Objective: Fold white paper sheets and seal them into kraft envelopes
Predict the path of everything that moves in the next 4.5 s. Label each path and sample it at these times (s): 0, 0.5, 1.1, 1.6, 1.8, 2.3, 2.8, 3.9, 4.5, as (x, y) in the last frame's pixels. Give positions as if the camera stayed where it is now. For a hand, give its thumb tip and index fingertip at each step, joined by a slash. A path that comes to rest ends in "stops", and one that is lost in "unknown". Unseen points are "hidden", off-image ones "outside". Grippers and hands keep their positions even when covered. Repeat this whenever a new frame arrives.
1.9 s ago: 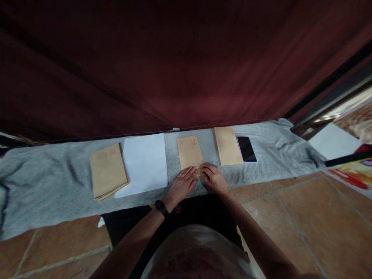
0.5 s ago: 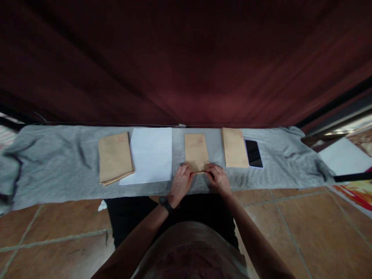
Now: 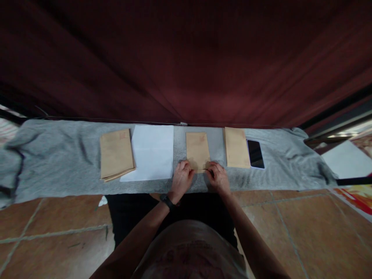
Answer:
left hand: (193, 171)/(192, 172) (193, 170)/(192, 172) (190, 169)/(192, 171) (199, 183)/(204, 175) (203, 188)/(205, 175) (200, 188)/(202, 175) (201, 188)/(201, 174) (199, 189)/(194, 172) (200, 190)/(195, 175)
right hand: (207, 172)/(207, 172) (201, 180)/(198, 171) (204, 182)/(202, 171) (207, 182)/(205, 171) (207, 183)/(205, 171) (201, 184)/(198, 172) (200, 185)/(199, 173) (210, 182)/(208, 171) (195, 175)/(190, 166)

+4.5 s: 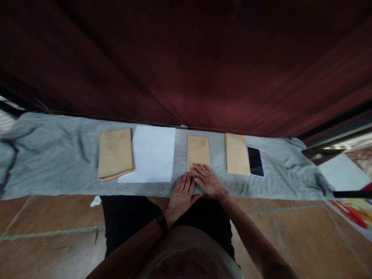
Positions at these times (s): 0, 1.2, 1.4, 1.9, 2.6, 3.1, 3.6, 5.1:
left hand: (199, 195)/(195, 179) (199, 194)/(194, 176) (198, 192)/(194, 175) (197, 190)/(194, 176) (187, 179)/(192, 178) (184, 181)/(189, 178) (190, 184)/(191, 178) (189, 183)/(191, 179)
right hand: (195, 180)/(191, 170) (192, 153)/(188, 144) (191, 158)/(187, 150) (192, 176)/(186, 165) (196, 180)/(190, 178) (202, 153)/(199, 145) (193, 162)/(191, 151) (191, 183)/(186, 172)

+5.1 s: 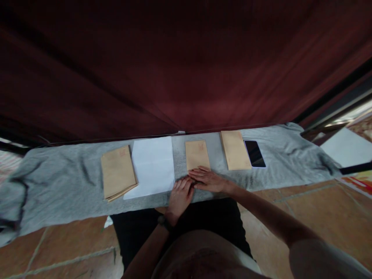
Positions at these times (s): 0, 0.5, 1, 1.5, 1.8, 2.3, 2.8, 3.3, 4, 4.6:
left hand: (192, 187)/(194, 183) (192, 186)/(194, 183) (192, 183)/(193, 184) (191, 181)/(192, 183) (191, 181)/(192, 182) (204, 192)/(205, 182) (200, 194)/(203, 181) (198, 193)/(198, 182) (207, 192)/(206, 178) (205, 172)/(205, 161)
right hand: (195, 187)/(188, 178) (206, 185)/(200, 182) (208, 181)/(206, 180) (208, 179)/(207, 179) (209, 179)/(209, 179) (209, 179)/(208, 177) (201, 192)/(199, 179) (211, 191)/(207, 179) (211, 191)/(208, 179) (208, 192)/(204, 181)

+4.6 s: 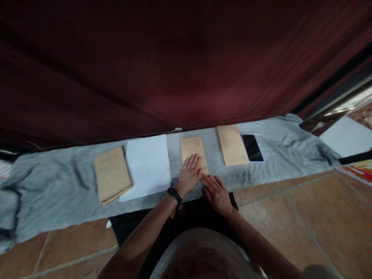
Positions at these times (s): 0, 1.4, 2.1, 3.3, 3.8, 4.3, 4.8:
kraft paper envelope: (194, 156) (194, 155) (194, 157) (199, 149) (196, 159) stops
left hand: (202, 170)/(201, 159) (203, 173)/(207, 163) (193, 187)/(192, 174) (194, 172)/(192, 167) (191, 177)/(188, 169) (189, 172)/(190, 165) (200, 149)/(200, 141)
right hand: (205, 190)/(201, 179) (206, 189)/(201, 179) (205, 189)/(200, 178) (206, 172)/(207, 176) (200, 180)/(198, 184) (204, 191)/(198, 181) (202, 191)/(198, 181)

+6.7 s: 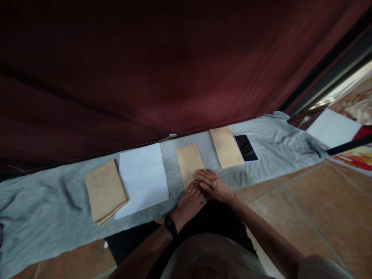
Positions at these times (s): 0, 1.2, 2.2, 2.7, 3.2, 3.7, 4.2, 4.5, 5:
left hand: (208, 202)/(208, 187) (205, 203)/(206, 187) (206, 204)/(206, 186) (205, 203)/(206, 186) (205, 203)/(205, 186) (197, 204)/(197, 189) (196, 206)/(195, 189) (200, 205)/(197, 188) (202, 205)/(201, 187)
right hand: (202, 185)/(195, 176) (185, 167)/(182, 158) (185, 158)/(189, 147) (192, 166)/(194, 155) (200, 174)/(200, 162) (199, 188)/(197, 175) (205, 197)/(203, 181) (205, 197)/(205, 181) (204, 199)/(200, 185)

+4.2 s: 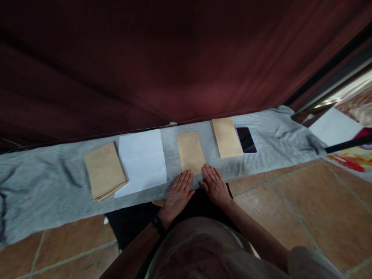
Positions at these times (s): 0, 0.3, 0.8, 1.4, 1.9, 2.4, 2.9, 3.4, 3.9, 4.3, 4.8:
left hand: (193, 191)/(193, 175) (197, 190)/(195, 174) (199, 190)/(199, 174) (197, 192)/(195, 175) (196, 192)/(193, 175) (195, 189)/(193, 174) (186, 169)/(187, 168) (184, 172)/(184, 171) (193, 152)/(190, 142) (197, 146)/(196, 135) (197, 147)/(197, 138)
right hand: (202, 183)/(202, 168) (202, 183)/(203, 169) (201, 185)/(198, 172) (205, 184)/(202, 173) (208, 176)/(206, 169) (201, 169)/(203, 169) (200, 167)/(202, 169) (203, 166)/(204, 166) stops

